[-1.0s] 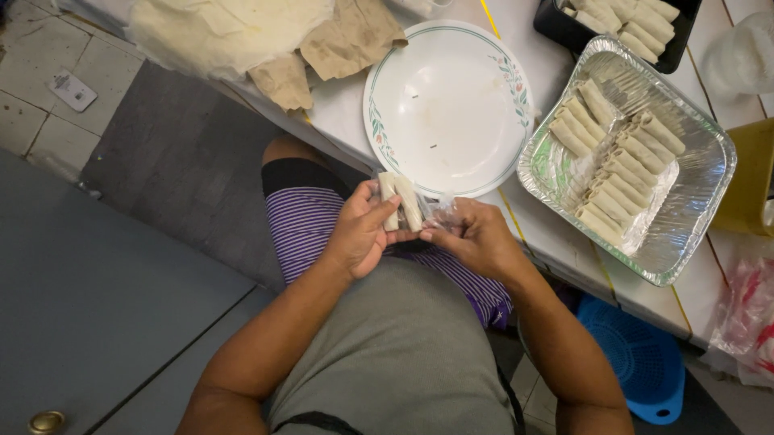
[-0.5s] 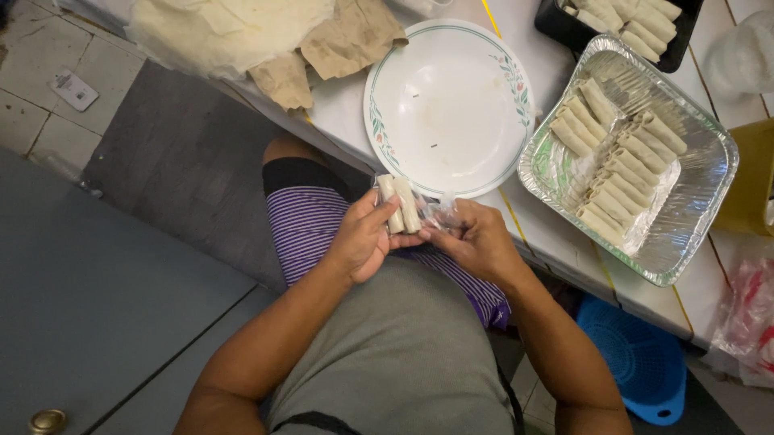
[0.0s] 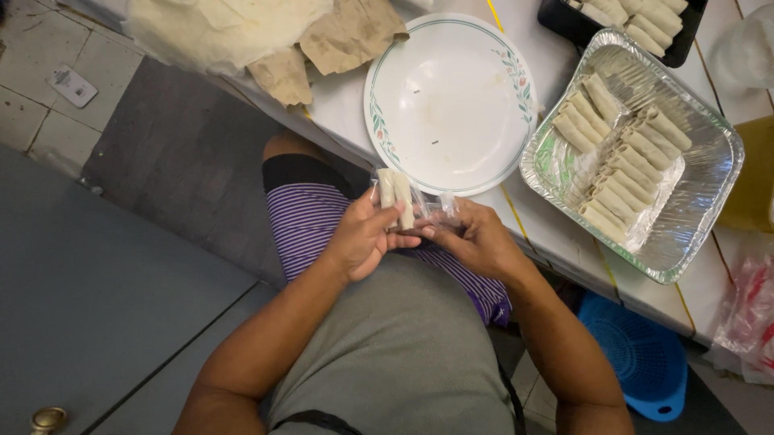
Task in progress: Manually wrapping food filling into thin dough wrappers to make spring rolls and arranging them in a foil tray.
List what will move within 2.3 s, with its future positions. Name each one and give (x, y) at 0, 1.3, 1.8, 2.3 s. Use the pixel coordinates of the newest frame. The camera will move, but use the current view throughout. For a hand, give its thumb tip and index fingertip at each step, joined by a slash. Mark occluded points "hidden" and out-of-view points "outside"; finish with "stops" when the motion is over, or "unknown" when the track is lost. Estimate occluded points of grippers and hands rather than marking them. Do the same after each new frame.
left hand: (402, 202)/(404, 190) (389, 194)/(396, 193) (391, 202)/(400, 199) (396, 203)/(405, 206)
right hand: (420, 229)/(416, 224) (424, 233)/(424, 240) (426, 231)/(424, 237) (414, 233)/(413, 231)

